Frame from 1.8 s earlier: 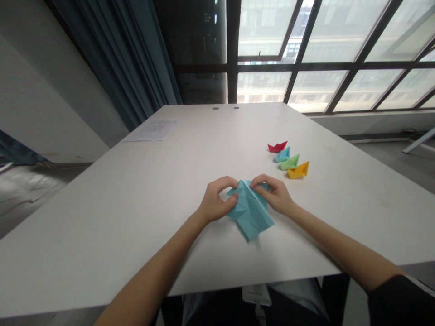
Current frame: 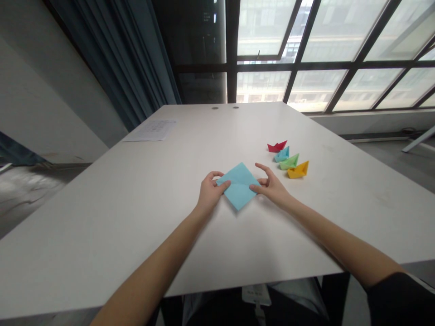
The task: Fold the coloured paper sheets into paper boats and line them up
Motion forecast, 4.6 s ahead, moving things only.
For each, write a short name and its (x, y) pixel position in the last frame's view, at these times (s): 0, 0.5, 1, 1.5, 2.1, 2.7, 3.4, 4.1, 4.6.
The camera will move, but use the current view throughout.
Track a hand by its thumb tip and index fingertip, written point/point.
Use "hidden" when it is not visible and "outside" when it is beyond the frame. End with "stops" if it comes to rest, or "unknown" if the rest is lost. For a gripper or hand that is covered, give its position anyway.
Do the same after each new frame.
left hand: (232, 182)/(223, 176) (242, 200)/(245, 187) (242, 197)/(238, 182) (245, 200)/(233, 179) (230, 192)/(227, 186) (230, 189)/(229, 184) (236, 192)/(234, 190) (239, 195)/(238, 191) (231, 189)/(228, 182)
right hand: (251, 186)/(256, 165) (254, 185)/(252, 171) (248, 195)/(243, 191) (247, 199)/(242, 188) (255, 191)/(250, 185) (256, 185)/(254, 179) (258, 187)/(252, 189) (252, 197)/(249, 187) (253, 192)/(252, 187)

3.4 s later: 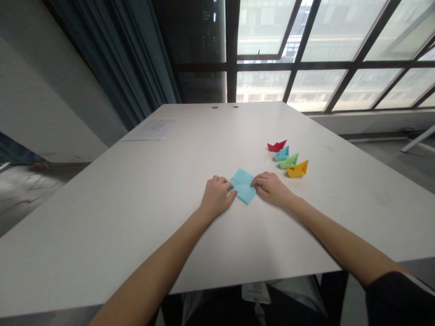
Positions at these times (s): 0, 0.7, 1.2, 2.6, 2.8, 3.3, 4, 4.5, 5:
left hand: (236, 191)/(234, 189) (239, 195)/(237, 190) (231, 188)/(228, 181) (226, 186)/(229, 181) (225, 187)/(230, 185) (228, 190)/(234, 190) (233, 194)/(238, 194) (230, 187)/(231, 184) (229, 182)/(227, 184)
right hand: (257, 186)/(251, 188) (252, 197)/(249, 187) (253, 192)/(252, 186) (253, 191)/(243, 188) (254, 191)/(244, 182) (253, 192)/(242, 187) (255, 194)/(243, 195) (255, 198)/(247, 202) (252, 199)/(245, 198)

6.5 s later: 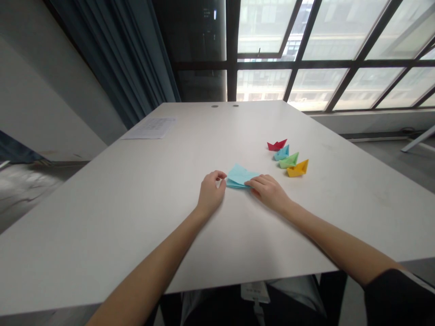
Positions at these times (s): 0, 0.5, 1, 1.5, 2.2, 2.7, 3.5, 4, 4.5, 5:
light blue origami paper: (240, 178) (239, 179) (241, 183) (242, 182) (239, 184) (239, 184) (237, 184) (238, 186) (240, 184) (240, 190)
left hand: (224, 181)/(226, 179) (232, 188)/(231, 187) (234, 191)/(232, 190) (234, 190)/(226, 180) (231, 191)/(236, 187) (238, 192)/(239, 187) (228, 185)/(226, 179) (226, 186)/(228, 186) (229, 185)/(231, 175) (223, 186)/(231, 185)
right hand: (252, 187)/(245, 185) (242, 203)/(236, 198) (252, 184)/(251, 178) (252, 183)/(252, 173) (254, 187)/(247, 187) (247, 191)/(240, 184) (248, 192)/(241, 185) (248, 192)/(242, 185) (247, 192)/(245, 177) (249, 192)/(242, 178)

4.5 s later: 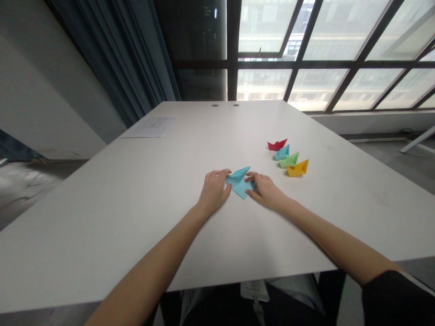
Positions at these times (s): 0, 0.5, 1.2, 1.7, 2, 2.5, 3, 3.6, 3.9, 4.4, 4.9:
left hand: (229, 184)/(232, 174) (223, 185)/(231, 184) (232, 191)/(235, 191) (233, 185)/(233, 185) (237, 189)/(237, 187) (244, 186)/(242, 177) (242, 180)/(237, 179) (236, 185)/(234, 177) (238, 189)/(240, 179) (234, 188)/(238, 177) (230, 188)/(239, 180)
right hand: (248, 191)/(246, 177) (249, 191)/(242, 177) (253, 196)/(244, 199) (251, 203)/(244, 201) (248, 201)/(245, 201) (249, 186)/(242, 183) (245, 190)/(242, 181) (244, 194)/(239, 183) (249, 187)/(243, 177) (254, 185)/(246, 179) (249, 187)/(246, 180)

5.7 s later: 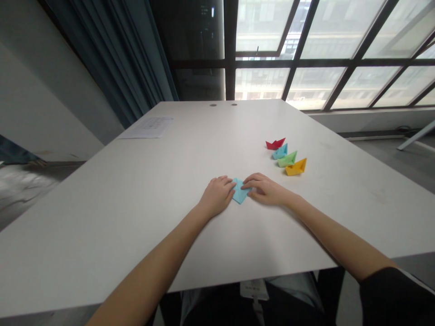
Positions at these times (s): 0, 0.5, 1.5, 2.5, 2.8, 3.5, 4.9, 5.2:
light blue origami paper: (240, 190) (241, 190) (239, 188) (241, 190) (241, 190) (243, 191) (240, 181) (239, 181)
left hand: (234, 191)/(238, 184) (238, 197)/(236, 179) (236, 198)/(236, 182) (233, 190)/(234, 191) (231, 187)/(236, 180) (238, 193)/(243, 192) (228, 179)/(228, 180) (230, 183)/(229, 179)
right hand: (250, 194)/(241, 190) (246, 192)/(242, 188) (250, 195)/(244, 191) (249, 188)/(247, 187) (248, 184)/(245, 180) (246, 185)/(243, 184) (252, 181)/(247, 175) (252, 183)/(248, 180)

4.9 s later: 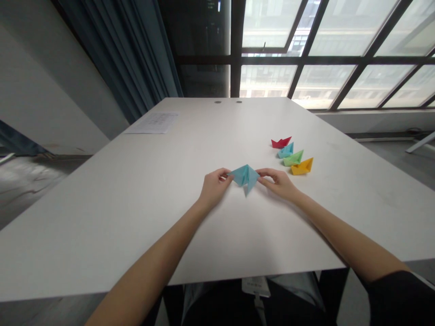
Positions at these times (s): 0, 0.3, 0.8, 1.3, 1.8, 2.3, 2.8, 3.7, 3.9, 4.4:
light blue origami paper: (245, 178) (245, 179) (246, 185) (246, 191) (247, 191) (248, 190) (249, 190) (248, 181) (246, 180) (249, 184)
left hand: (233, 176)/(234, 177) (235, 180)/(234, 176) (236, 185)/(238, 183) (234, 188)/(241, 187) (245, 193)/(244, 193) (248, 195)/(246, 188) (248, 193)/(246, 188) (248, 182)/(243, 183) (249, 181)/(241, 183) (243, 182)/(245, 176)
right hand: (259, 179)/(253, 173) (258, 181)/(254, 178) (258, 185)/(254, 180) (260, 190)/(252, 189) (255, 193)/(252, 193) (253, 191)/(249, 188) (254, 189)/(248, 187) (252, 187)/(254, 184) (250, 191)/(251, 185) (255, 183)/(250, 173)

